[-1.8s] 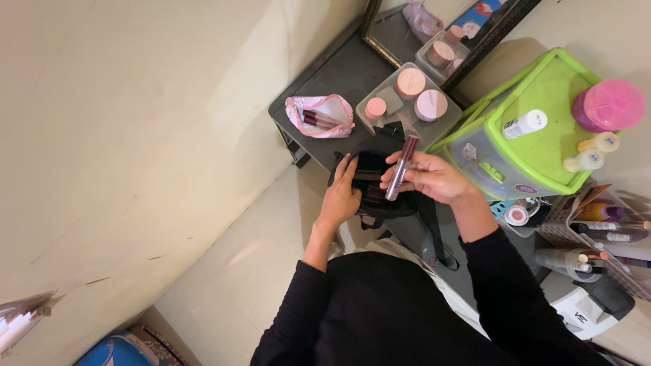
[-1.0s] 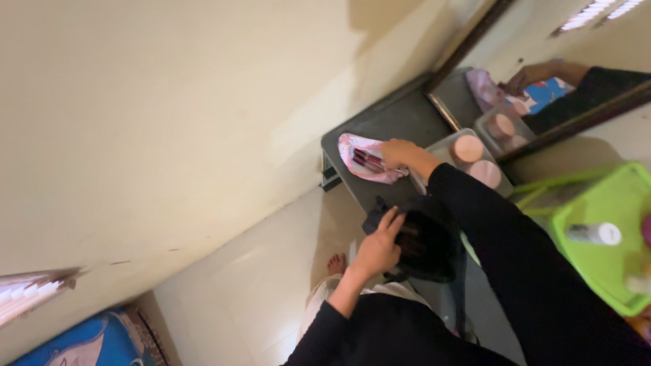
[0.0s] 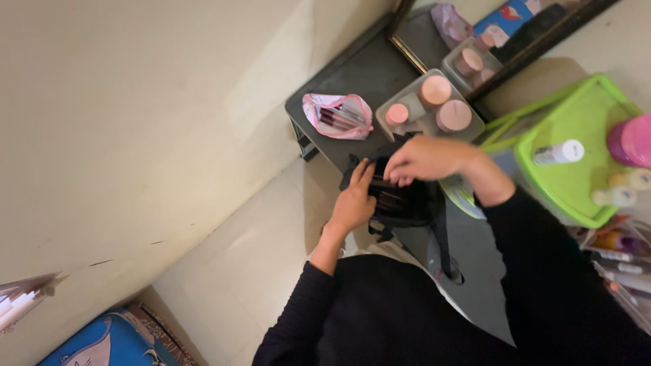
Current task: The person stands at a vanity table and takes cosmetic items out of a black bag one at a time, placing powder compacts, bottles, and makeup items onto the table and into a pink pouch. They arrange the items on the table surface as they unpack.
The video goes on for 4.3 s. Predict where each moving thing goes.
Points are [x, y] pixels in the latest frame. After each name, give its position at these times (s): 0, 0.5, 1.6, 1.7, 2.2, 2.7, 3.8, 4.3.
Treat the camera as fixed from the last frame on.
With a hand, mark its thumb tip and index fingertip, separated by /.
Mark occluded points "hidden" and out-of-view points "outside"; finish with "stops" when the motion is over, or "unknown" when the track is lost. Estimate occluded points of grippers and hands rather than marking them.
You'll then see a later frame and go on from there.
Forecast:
dark red lip gloss tube: hidden hidden [421, 128] [397, 102] [344, 113] stops
right hand: [398, 174]/[392, 178] [385, 198]/[386, 199] [424, 138]/[420, 129] [402, 118]/[401, 105] [353, 121]/[356, 114] [344, 112]/[341, 108] [382, 191]/[384, 183] [430, 185]/[414, 184]

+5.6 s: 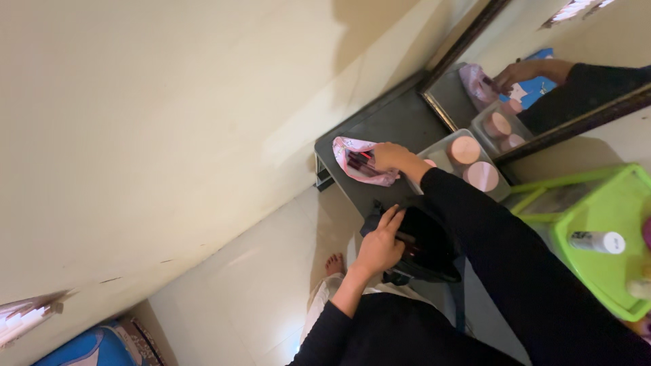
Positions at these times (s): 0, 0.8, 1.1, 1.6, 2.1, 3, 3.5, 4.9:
peach makeup tube: hidden hidden hidden hidden [449, 250] [379, 165] [374, 161] [374, 161]
left hand: [396, 243]/[401, 211] [393, 241]/[401, 206] [391, 246]/[400, 211] [390, 245]/[399, 211] [392, 243]/[401, 208] [395, 246]/[404, 213] [396, 245]/[402, 210] [387, 255]/[396, 217]
right hand: [374, 164]/[378, 161] [420, 235]/[420, 236] [397, 234]/[397, 231] [396, 237]/[399, 229] [464, 254]/[447, 245] [383, 168]/[390, 166] [374, 162]/[373, 159] [432, 262]/[432, 258]

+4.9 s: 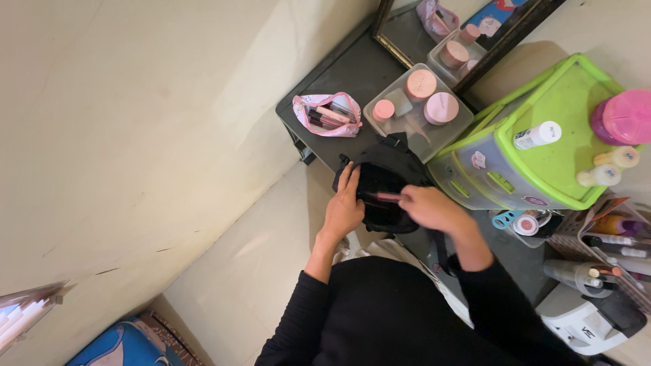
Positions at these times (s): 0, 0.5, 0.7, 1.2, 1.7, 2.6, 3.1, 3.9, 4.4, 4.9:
pink lip cream with black cap: [384, 196] [398, 165] [382, 128] [340, 111] [338, 110] [338, 110] [338, 110] hidden hidden hidden
metallic pink makeup tube: hidden hidden hidden hidden hidden hidden [385, 189] [361, 107] [333, 125] [324, 128]
right hand: [404, 203]/[406, 201] [412, 180]/[398, 175] [397, 149]/[393, 138] [352, 121]/[359, 110] [345, 112]/[349, 114] [377, 196]/[378, 193] [393, 189]/[390, 182] [373, 108]/[370, 100] [331, 125]/[339, 118] [336, 116]/[344, 120]

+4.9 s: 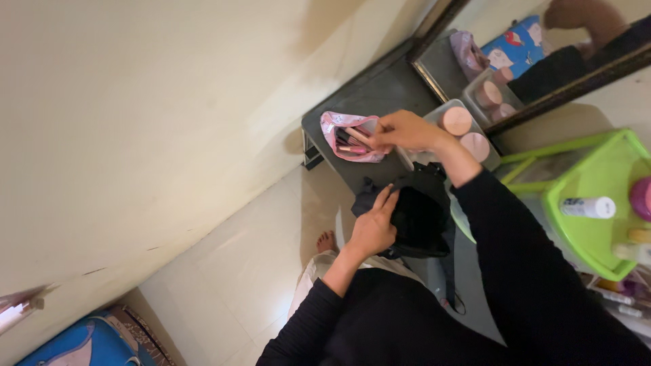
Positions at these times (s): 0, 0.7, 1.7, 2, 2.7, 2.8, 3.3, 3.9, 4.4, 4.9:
black bag: [411, 215] [420, 226] [415, 225] [415, 226] [410, 229] [409, 229] [411, 225] [418, 214] [422, 216] [415, 220]
mauve lipstick with black cap: hidden hidden [447, 240] [443, 175] [360, 134] stops
left hand: [388, 225]/[396, 191] [383, 238]/[402, 213] [381, 228]/[395, 198] [382, 228]/[394, 199] [383, 229]/[393, 201] [382, 230]/[393, 201] [385, 226]/[397, 198] [390, 225]/[402, 195] [389, 219]/[399, 189] [384, 216]/[393, 184]
right hand: [374, 141]/[379, 145] [378, 217]/[378, 204] [457, 228]/[433, 229] [450, 186]/[437, 177] [366, 136]/[364, 127] [363, 137]/[363, 135] [365, 152]/[365, 154] [376, 213]/[376, 199] [381, 219]/[381, 205] [464, 214]/[432, 204]

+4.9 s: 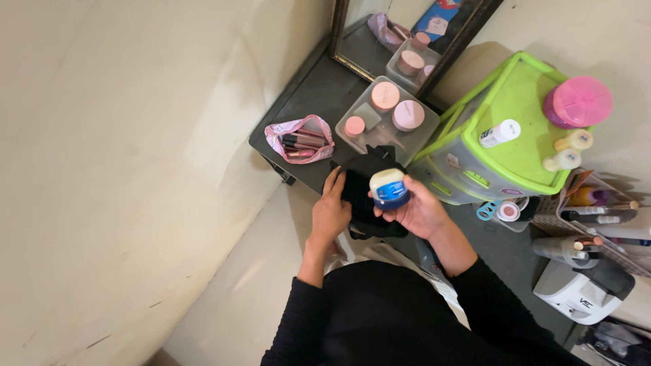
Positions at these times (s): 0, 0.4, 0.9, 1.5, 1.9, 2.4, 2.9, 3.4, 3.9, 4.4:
black bag: [373, 198] [374, 203] [370, 205] [370, 203] [367, 201] [371, 210] [436, 254] [478, 266] [498, 273] [497, 281]
petroleum jelly jar with blue lid: [389, 190] [413, 117] [396, 127] [391, 127] [381, 131] stops
left hand: [343, 204]/[343, 172] [339, 212]/[341, 180] [337, 215]/[338, 182] [336, 213]/[338, 182] [337, 211]/[335, 181] [344, 225]/[342, 193] [422, 272]/[425, 240] [469, 287]/[480, 258] [510, 282]/[507, 264] [500, 295]/[497, 271]
right hand: [405, 178]/[378, 178] [400, 127]/[418, 108] [387, 134]/[404, 119] [388, 134]/[404, 114] [387, 199]/[399, 170] [405, 219]/[411, 190] [471, 267]/[484, 240] [512, 282]/[529, 262] [533, 293]/[545, 275] [542, 306]/[543, 291]

